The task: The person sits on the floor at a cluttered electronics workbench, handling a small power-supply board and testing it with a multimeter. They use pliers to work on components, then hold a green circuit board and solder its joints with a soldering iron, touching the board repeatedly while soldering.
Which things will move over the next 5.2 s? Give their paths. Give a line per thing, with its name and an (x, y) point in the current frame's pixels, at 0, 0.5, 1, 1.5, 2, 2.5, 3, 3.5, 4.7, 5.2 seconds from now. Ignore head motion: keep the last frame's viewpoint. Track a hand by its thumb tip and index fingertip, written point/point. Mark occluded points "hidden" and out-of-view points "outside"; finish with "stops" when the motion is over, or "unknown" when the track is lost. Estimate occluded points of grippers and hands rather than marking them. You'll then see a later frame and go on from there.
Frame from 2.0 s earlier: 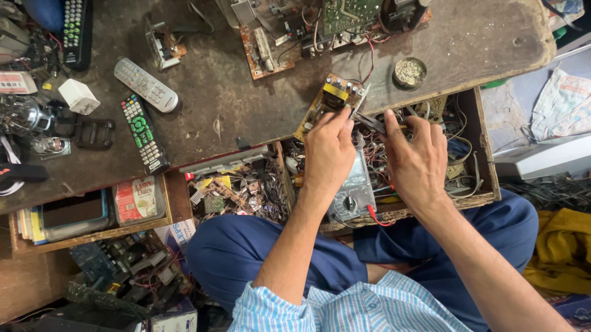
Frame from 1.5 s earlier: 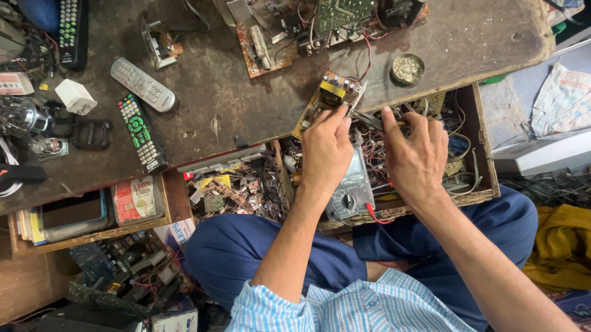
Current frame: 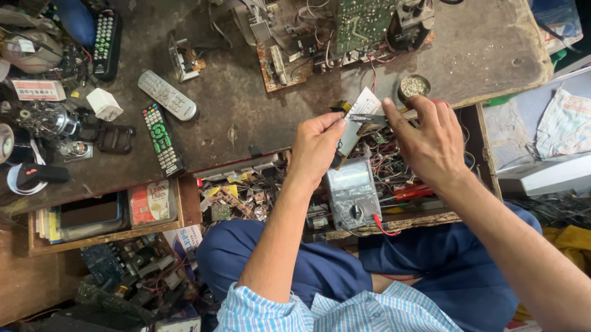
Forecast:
power-supply circuit board: (353, 124) (350, 125) (351, 126) (352, 126) (350, 126) (353, 125) (353, 121) (360, 118) (366, 119) (365, 116)
long-nose pliers: (380, 120) (376, 108) (373, 104) (370, 101) (367, 102) (377, 107) (376, 115) (379, 129) (377, 142) (375, 141)
left hand: (343, 122)/(347, 116) (340, 119)/(350, 118) (341, 120)/(351, 117) (341, 120)/(351, 117) (339, 119)/(349, 115) (342, 119)/(353, 120) (338, 121)/(341, 115) (343, 123)/(345, 115) (355, 130)/(357, 120) (355, 129)/(356, 117)
right hand: (403, 126)/(384, 100) (402, 99)/(372, 87) (396, 93)/(365, 85) (389, 86)/(359, 82) (384, 88)/(355, 84) (402, 93)/(402, 83) (398, 107)/(403, 104) (393, 140)/(398, 132) (377, 161)/(387, 154) (373, 159)/(384, 154)

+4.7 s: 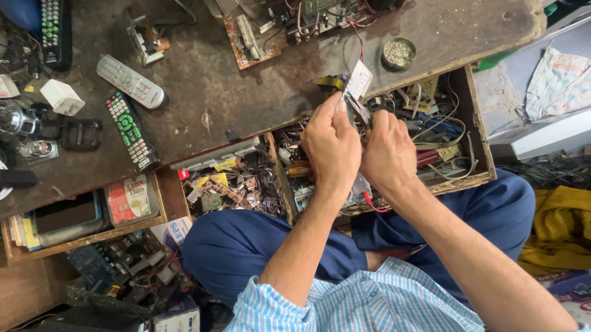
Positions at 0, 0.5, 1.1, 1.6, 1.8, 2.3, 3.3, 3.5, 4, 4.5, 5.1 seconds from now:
power-supply circuit board: (349, 90) (349, 87) (353, 87) (316, 78) (315, 78) (320, 87) (323, 89) stops
long-nose pliers: (364, 115) (362, 115) (373, 124) (404, 153) (405, 146) (388, 135) (375, 111) (375, 111) (373, 108) (375, 118) (375, 119)
left hand: (339, 103)/(340, 92) (338, 102)/(339, 89) (345, 104)/(346, 90) (329, 99)/(325, 86) (332, 100)/(322, 86) (336, 106)/(333, 92) stops
right hand: (365, 136)/(375, 127) (360, 133)/(372, 127) (362, 143)/(379, 120) (407, 164)/(412, 144) (407, 155)/(412, 140) (386, 147)/(392, 134) (376, 122)/(380, 96) (374, 124)/(379, 98) (376, 120)/(382, 93) (370, 128)/(376, 110) (370, 129)/(378, 127)

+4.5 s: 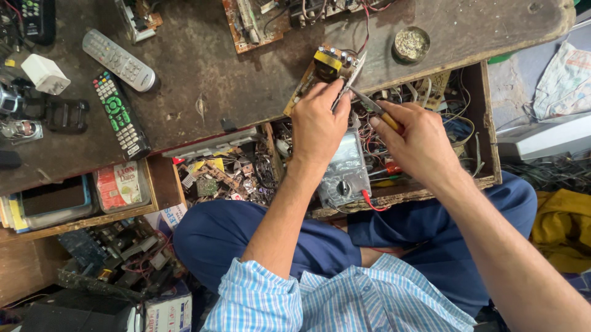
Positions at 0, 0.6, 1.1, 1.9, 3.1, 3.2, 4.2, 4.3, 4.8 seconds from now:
long-nose pliers: (380, 112) (381, 113) (389, 99) (383, 103) (380, 101) (380, 101) (385, 104) (385, 104) (390, 106)
right hand: (374, 122)/(381, 103) (374, 124)/(382, 121) (389, 114)/(401, 85) (381, 117)/(391, 88) (389, 118)/(395, 82) (389, 117)/(396, 80) (387, 119)/(403, 109) (387, 120)/(403, 109) (391, 123)/(408, 111)

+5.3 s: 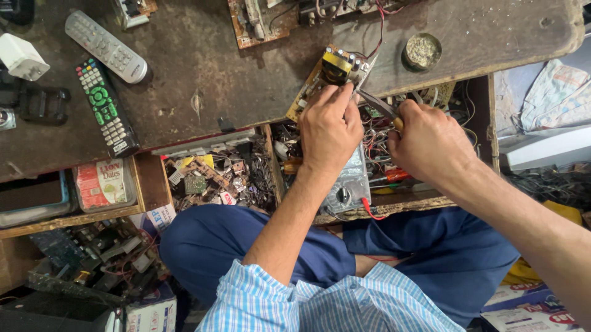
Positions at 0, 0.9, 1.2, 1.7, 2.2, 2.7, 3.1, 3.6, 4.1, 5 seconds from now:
long-nose pliers: (391, 115) (426, 156) (418, 157) (423, 156) stops
analog multimeter with leads: (348, 182) (348, 182) (348, 182) (332, 167) (358, 231) (317, 221) (149, 276) (265, 325) outside (77, 17)
left hand: (352, 98)/(350, 85) (355, 101)/(341, 77) (307, 136)/(289, 125) (319, 159)/(302, 149) (343, 243)/(328, 200) (311, 233)/(291, 199) (138, 326)/(114, 250) outside outside/(307, 310) outside
right hand: (392, 131)/(407, 125) (424, 166)/(438, 147) (426, 175)/(443, 143) (402, 255)/(405, 234) (365, 279)/(388, 211) (384, 241)/(385, 230) (380, 298)/(381, 283) (480, 242)/(477, 227) (420, 259)/(407, 241) (440, 226)/(441, 210)

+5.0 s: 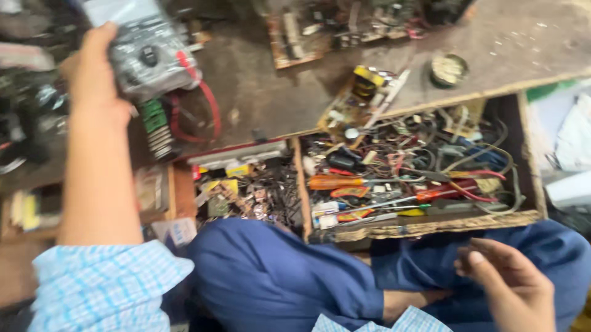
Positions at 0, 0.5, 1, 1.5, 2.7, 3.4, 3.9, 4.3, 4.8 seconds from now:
power-supply circuit board: (362, 103) (362, 103) (362, 103) (364, 96) (360, 118) (366, 125) (371, 124) stops
analog multimeter with leads: (146, 48) (167, 68) (176, 64) stops
wooden drawer of tools and wires: (416, 170) (415, 173) (421, 131) (437, 126) stops
yellow soldering iron: hidden hidden hidden hidden outside (524, 113) (495, 97) (489, 94) (555, 75)
left hand: (110, 23)/(117, 24) (150, 56)/(145, 59) (305, 102)/(280, 68) (358, 129)/(350, 75) (335, 120)/(344, 120) (346, 142)/(360, 138) (356, 141)/(365, 143) stops
right hand: (477, 260)/(476, 243) (393, 246)/(484, 236) (379, 169)/(468, 151) (376, 137)/(375, 140) outside (542, 112)/(539, 102) (509, 94)/(502, 84) (502, 91)/(498, 80) (574, 73)/(568, 63)

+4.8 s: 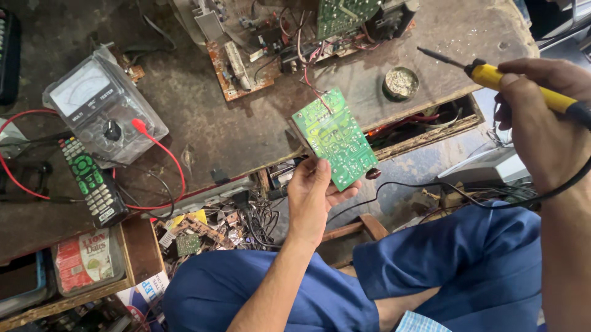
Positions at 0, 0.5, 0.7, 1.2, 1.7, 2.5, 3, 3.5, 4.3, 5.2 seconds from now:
yellow soldering iron: (494, 78) (480, 81) (478, 81) (515, 86) (513, 88) (503, 76) (499, 101) (510, 118) (417, 168) (415, 176)
left hand: (323, 162)/(331, 157) (323, 162)/(331, 158) (323, 163)/(331, 158) (317, 162)/(327, 159) (318, 163)/(326, 160) (322, 163)/(327, 158) (326, 166)/(327, 156) (321, 162)/(321, 151) (324, 157)/(329, 144) (328, 156)/(333, 144)
right hand: (510, 76)/(502, 66) (497, 79)/(488, 69) (498, 80)/(492, 68) (539, 82)/(530, 74) (537, 86)/(527, 78) (524, 74)/(517, 66) (533, 102)/(515, 95) (547, 129)/(525, 125) (448, 172)/(430, 169) (444, 185)/(433, 174)

